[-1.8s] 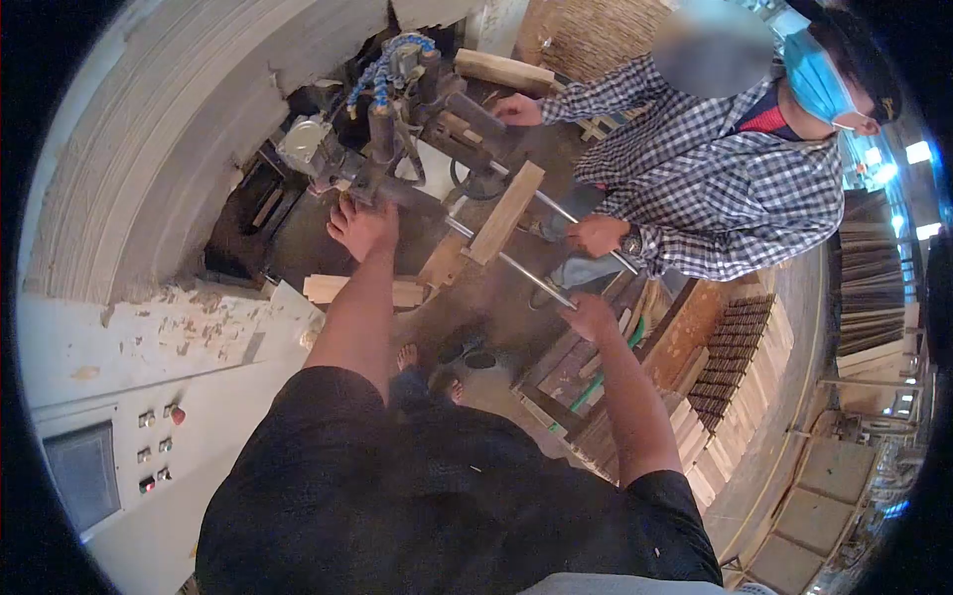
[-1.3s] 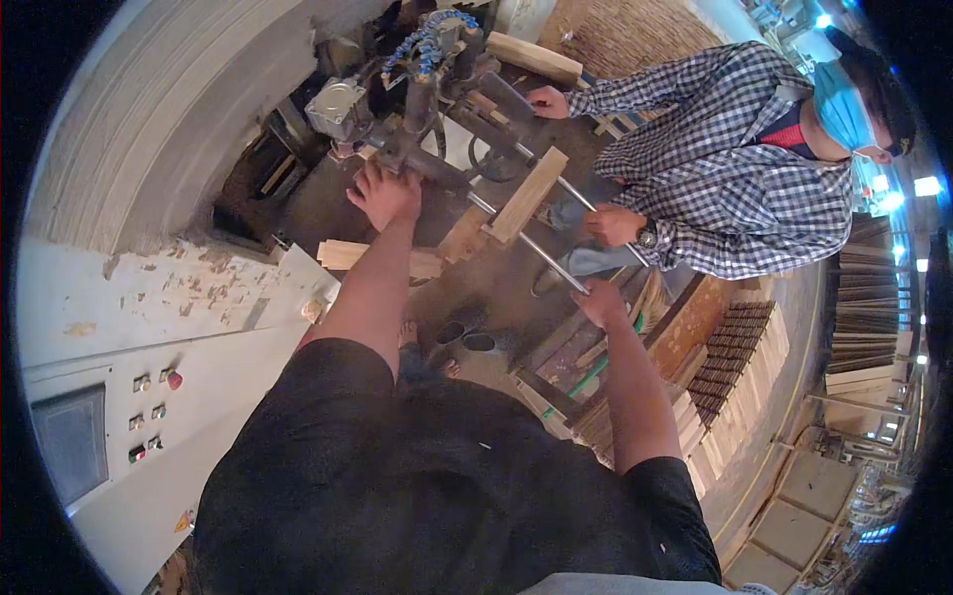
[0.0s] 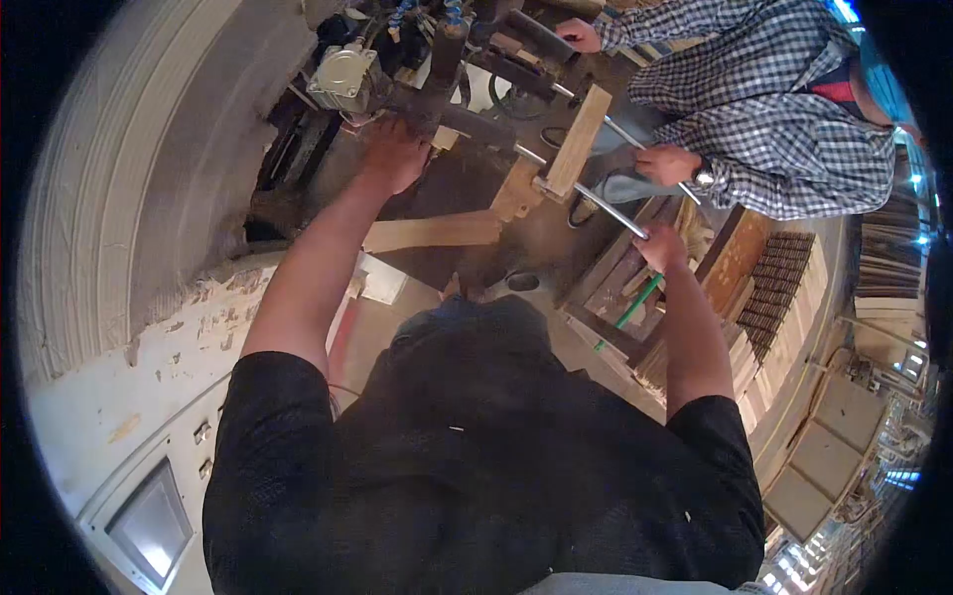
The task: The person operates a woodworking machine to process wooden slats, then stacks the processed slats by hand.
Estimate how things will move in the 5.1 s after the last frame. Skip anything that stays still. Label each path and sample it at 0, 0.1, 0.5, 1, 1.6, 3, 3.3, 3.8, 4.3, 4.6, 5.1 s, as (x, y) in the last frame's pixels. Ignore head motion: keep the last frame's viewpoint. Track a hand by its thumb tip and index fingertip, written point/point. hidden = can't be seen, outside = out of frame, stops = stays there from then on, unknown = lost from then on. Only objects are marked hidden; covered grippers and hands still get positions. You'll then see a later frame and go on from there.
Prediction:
short wooden slat: (405, 131) (407, 132) (416, 189) (443, 232) stops
short wooden slat: (579, 140) (579, 140) (579, 140) (579, 142) (459, 86) (408, 133) stops
left hand: (425, 149)/(419, 126) (431, 145)/(425, 122) (428, 200)/(437, 182) (567, 179)/(568, 150) (508, 149)/(489, 128) (422, 136)/(417, 139) stops

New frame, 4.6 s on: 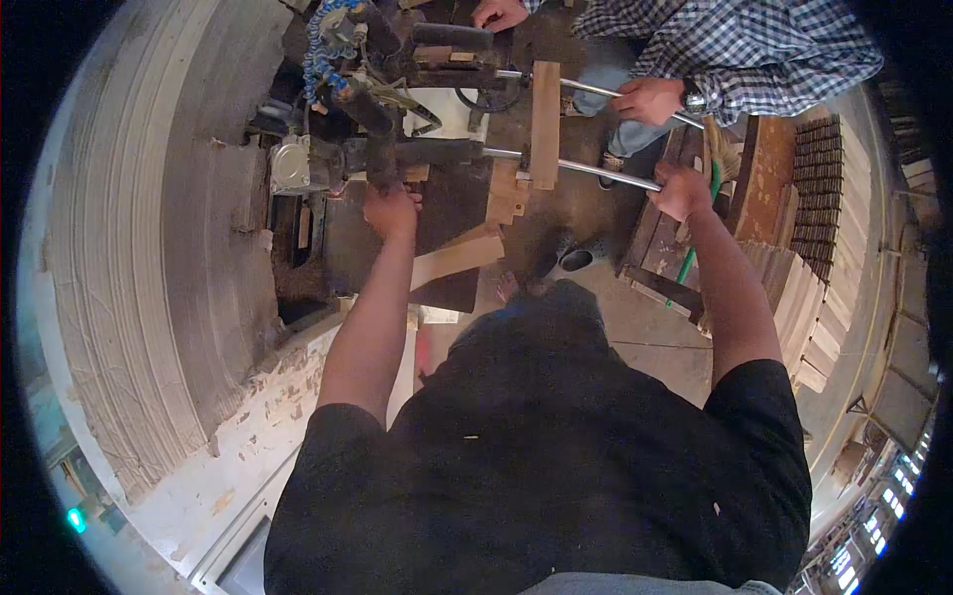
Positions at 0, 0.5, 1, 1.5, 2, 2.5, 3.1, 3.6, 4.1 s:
left hand: (395, 181)/(394, 180) (394, 180)/(396, 184) (394, 181)/(396, 181) (398, 186)/(390, 179) (399, 180)/(391, 176) (435, 194)/(419, 172) (428, 190)/(418, 166) (426, 190)/(421, 170) (431, 192)/(421, 176)

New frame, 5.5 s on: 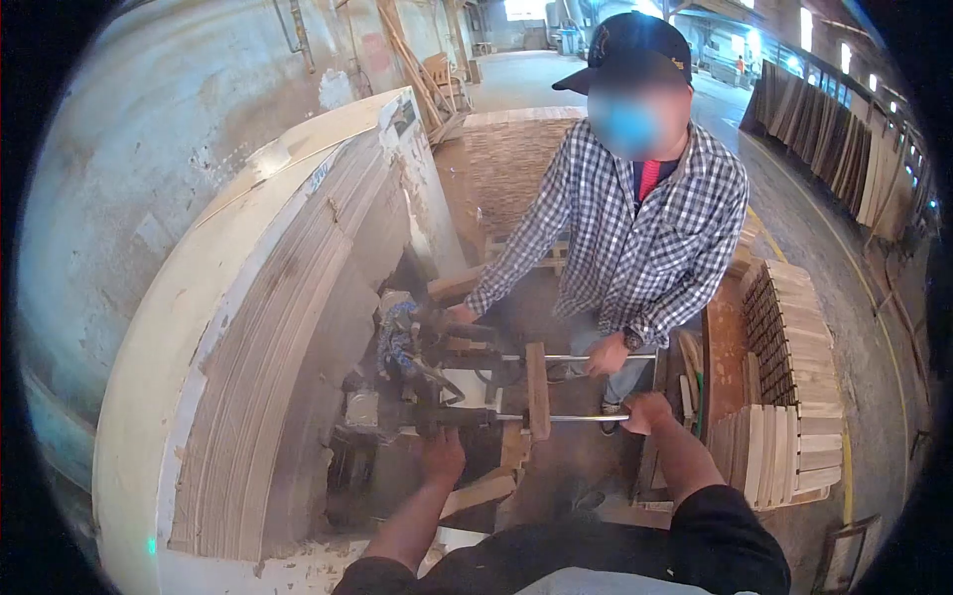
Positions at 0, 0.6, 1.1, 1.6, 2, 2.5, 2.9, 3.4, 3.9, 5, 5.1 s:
short wooden slat: hidden hidden hidden hidden hidden hidden hidden (420, 447) (464, 484) (435, 483) (435, 483)
short wooden slat: (538, 390) (538, 390) (538, 390) (538, 390) (538, 390) (538, 390) (538, 390) (538, 390) (538, 390) (502, 383) (411, 421)
left hand: (453, 440)/(449, 426) (453, 438)/(446, 428) (452, 435)/(447, 428) (452, 435)/(443, 430) (452, 438)/(447, 433) (452, 436)/(448, 430) (450, 442)/(447, 426) (442, 450)/(441, 431) (481, 491)/(487, 468) (505, 410)/(483, 390) (450, 440)/(435, 430)

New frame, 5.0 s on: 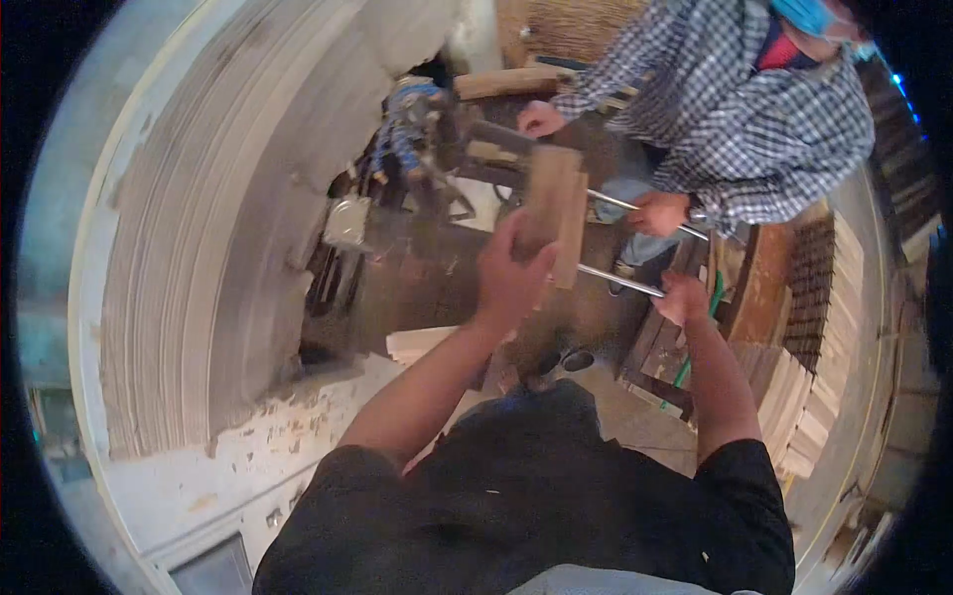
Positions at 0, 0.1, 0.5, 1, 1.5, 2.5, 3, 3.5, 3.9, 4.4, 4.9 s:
short wooden slat: (546, 216) (416, 247) (383, 278) (416, 260) (421, 259) (424, 258) (426, 257) stops
small stack of wooden slats: (429, 345) (429, 345) (429, 345) (429, 345) (429, 345) (429, 345) (429, 345) (429, 345) (429, 345) (470, 357) (484, 361)
left hand: (539, 250)/(514, 218) (461, 279)/(443, 262) (387, 281)/(373, 270) (407, 249)/(399, 247) (432, 257)/(410, 248) (433, 263)/(422, 256) (434, 259)/(420, 253) (432, 260)/(418, 253) (437, 257)/(431, 257) (466, 364)/(461, 333) (471, 365)/(464, 338)

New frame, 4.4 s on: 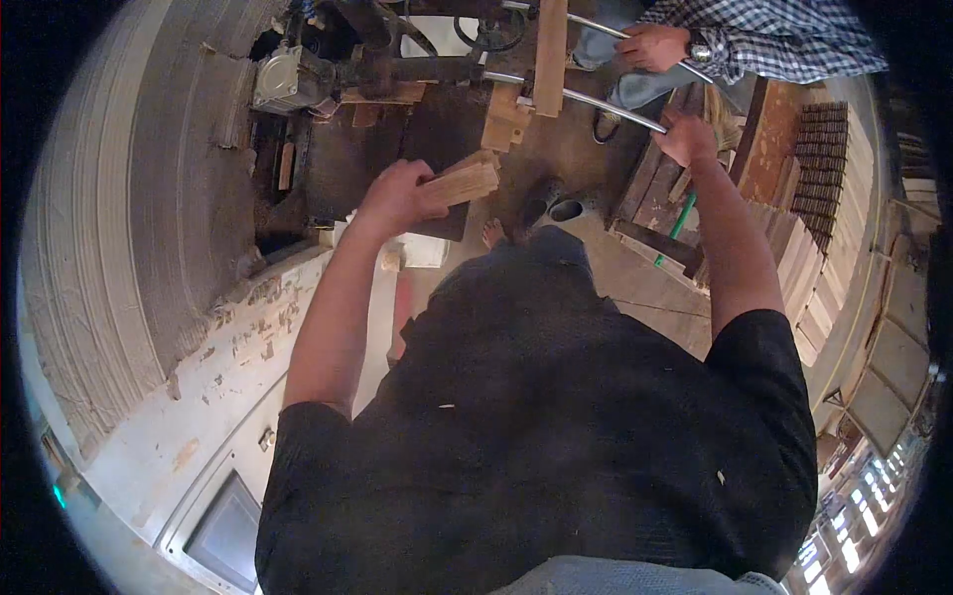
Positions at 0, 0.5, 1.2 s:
right hand: (656, 134)/(665, 113) (656, 134)/(665, 109) (496, 213)/(508, 151)

